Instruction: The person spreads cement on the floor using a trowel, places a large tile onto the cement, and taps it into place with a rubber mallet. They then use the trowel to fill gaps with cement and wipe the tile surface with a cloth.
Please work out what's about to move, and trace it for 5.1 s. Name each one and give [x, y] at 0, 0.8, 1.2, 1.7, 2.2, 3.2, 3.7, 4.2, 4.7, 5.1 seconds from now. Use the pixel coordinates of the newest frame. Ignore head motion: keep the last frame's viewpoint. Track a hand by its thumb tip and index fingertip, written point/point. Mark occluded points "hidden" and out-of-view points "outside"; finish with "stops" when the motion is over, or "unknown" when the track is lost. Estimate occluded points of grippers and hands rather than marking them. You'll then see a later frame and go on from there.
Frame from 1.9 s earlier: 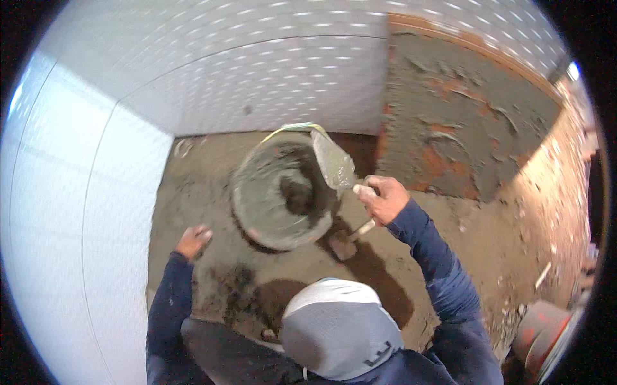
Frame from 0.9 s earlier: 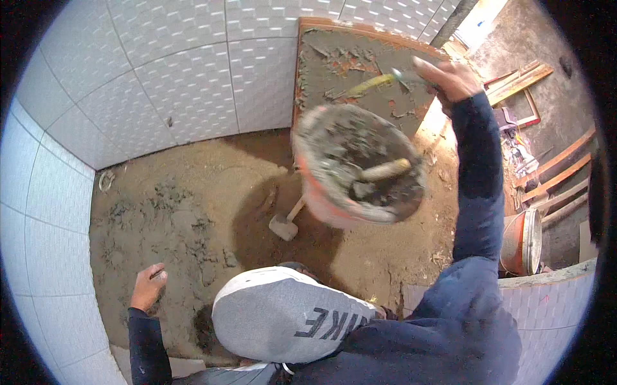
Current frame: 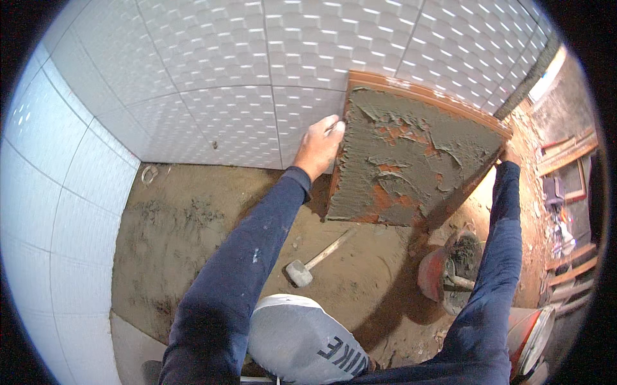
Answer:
large grey tile with cement-coated back: [410, 154] [333, 183] [252, 201] [256, 240] [119, 209] [170, 261] [162, 268] [161, 269] [165, 266] [167, 263]
left hand: [342, 124]/[337, 121] [415, 89]/[404, 65] [158, 134]/[186, 121] [94, 198]/[160, 206] unknown
right hand: [502, 140]/[501, 148] [524, 131]/[523, 113] [257, 95]/[282, 107] [263, 206]/[277, 200] [179, 152]/[201, 143] [198, 182]/[211, 175] [176, 196]/[190, 189] [173, 203]/[185, 195] [180, 195]/[191, 182] [175, 186]/[192, 184]

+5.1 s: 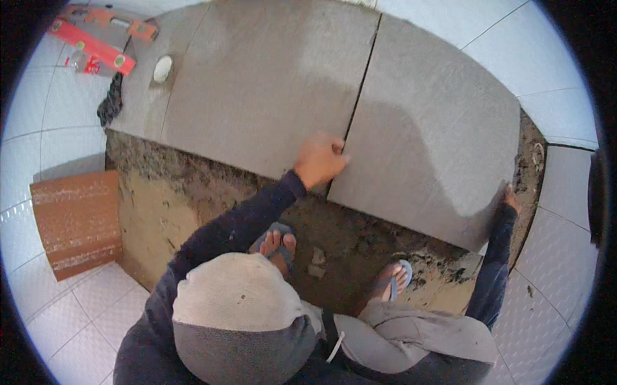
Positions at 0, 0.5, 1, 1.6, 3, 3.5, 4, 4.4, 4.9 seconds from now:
rubber mallet: hidden hidden hidden [453, 131] [483, 113] [491, 142] [508, 140] [473, 114] [463, 91]
left hand: [344, 163]/[335, 159] [348, 154]/[345, 138] [345, 149]/[345, 130] [399, 123]/[412, 92] [428, 103]/[417, 68] [463, 112]/[461, 83] [461, 112]/[458, 84] [408, 83]/[394, 50] [411, 84]/[396, 50]
right hand: [511, 183]/[502, 193] [507, 186]/[513, 193] [486, 156]/[502, 144] [436, 139]/[452, 134] [475, 137]/[476, 140] [491, 158]/[491, 165] [498, 161]/[498, 167] [478, 138]/[478, 145] [463, 115]/[466, 125]

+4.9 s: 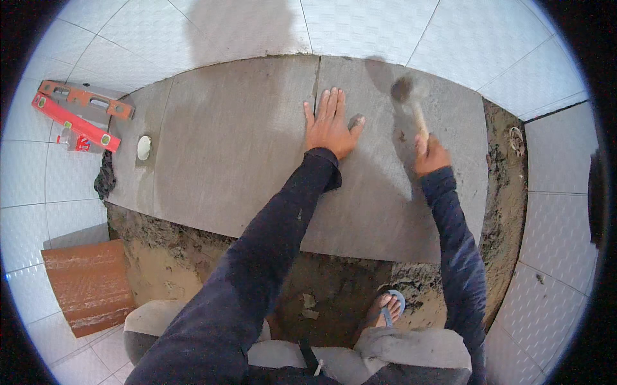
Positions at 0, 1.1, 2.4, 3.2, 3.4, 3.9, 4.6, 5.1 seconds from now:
rubber mallet: [415, 108] [412, 228] [426, 113] [482, 152] [476, 155] [483, 148] [483, 167] [418, 122]
left hand: [361, 121]/[339, 91] [349, 128]/[337, 98] [375, 135]/[358, 101] [432, 137]/[430, 108] unknown
right hand: [418, 136]/[425, 143] [412, 245]/[420, 233] [423, 139]/[413, 159] [471, 179]/[473, 191] [469, 178]/[472, 189] [474, 175]/[476, 186] [474, 195]/[467, 203] [429, 148]/[435, 155]

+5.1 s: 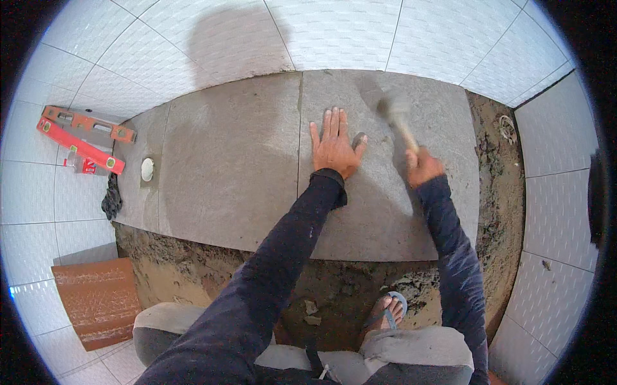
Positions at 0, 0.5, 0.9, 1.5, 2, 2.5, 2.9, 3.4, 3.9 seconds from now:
rubber mallet: [400, 123] [387, 104] [399, 97] [428, 144] [425, 191] [400, 206] [428, 225] [422, 223] [379, 218]
left hand: [363, 139]/[341, 111] [363, 138]/[339, 110] [334, 120]/[309, 99] [343, 163]/[337, 130] [341, 165]/[336, 135] [340, 165]/[336, 134] [330, 188]/[328, 154] [341, 175]/[337, 144] [342, 165]/[336, 135]
right hand: [413, 147]/[421, 153] [397, 136]/[406, 139] [399, 129]/[407, 136] [433, 186]/[437, 191] [425, 229]/[432, 225] [405, 240]/[416, 236] [426, 262]/[425, 267] [415, 260]/[410, 265] [385, 252]/[391, 256]

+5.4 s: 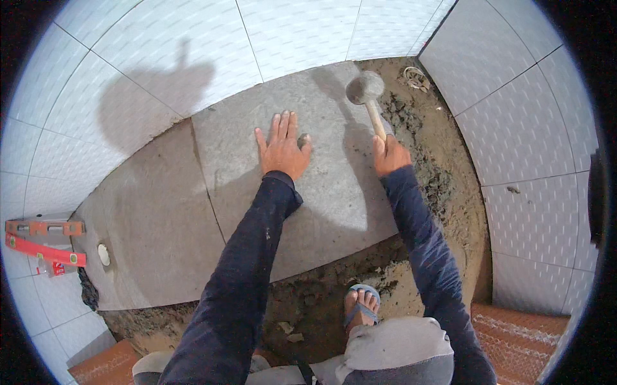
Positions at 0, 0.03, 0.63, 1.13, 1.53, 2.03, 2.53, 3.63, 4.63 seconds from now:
rubber mallet: [372, 106] [372, 113] [411, 255] [411, 209] [351, 209] [334, 211] [230, 182] [303, 173] [351, 166]
left hand: [305, 138]/[292, 114] [305, 138]/[292, 114] [303, 135]/[291, 110] [268, 173]/[258, 145] [269, 172]/[259, 145] [229, 167]/[214, 147] [184, 183]/[175, 165] [233, 191]/[222, 164] [86, 181]/[78, 173]
right hand: [371, 139]/[380, 146] [373, 143]/[382, 149] [417, 285]/[421, 288] [406, 247]/[407, 249] [366, 240]/[372, 229] [349, 239]/[356, 243] [259, 193]/[281, 207] [311, 215]/[316, 228] [368, 200]/[360, 213]

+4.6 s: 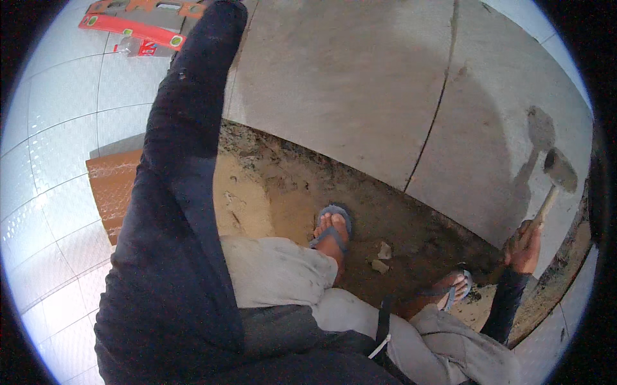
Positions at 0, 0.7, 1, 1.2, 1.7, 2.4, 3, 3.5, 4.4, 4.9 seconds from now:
rubber mallet: [553, 191] [540, 157] [545, 128] [544, 120] [578, 186] [564, 151] [551, 82] [560, 146] [584, 182] [575, 173]
left hand: outside [497, 82]/[500, 49] [496, 76]/[492, 40] unknown
right hand: [540, 229]/[525, 228] [527, 193]/[513, 201] [536, 162]/[532, 175] [540, 160]/[535, 173] [568, 203]/[555, 203] [550, 177]/[532, 182] [542, 123]/[539, 136] [550, 177]/[543, 189] [568, 203]/[564, 213] [566, 197]/[562, 206]

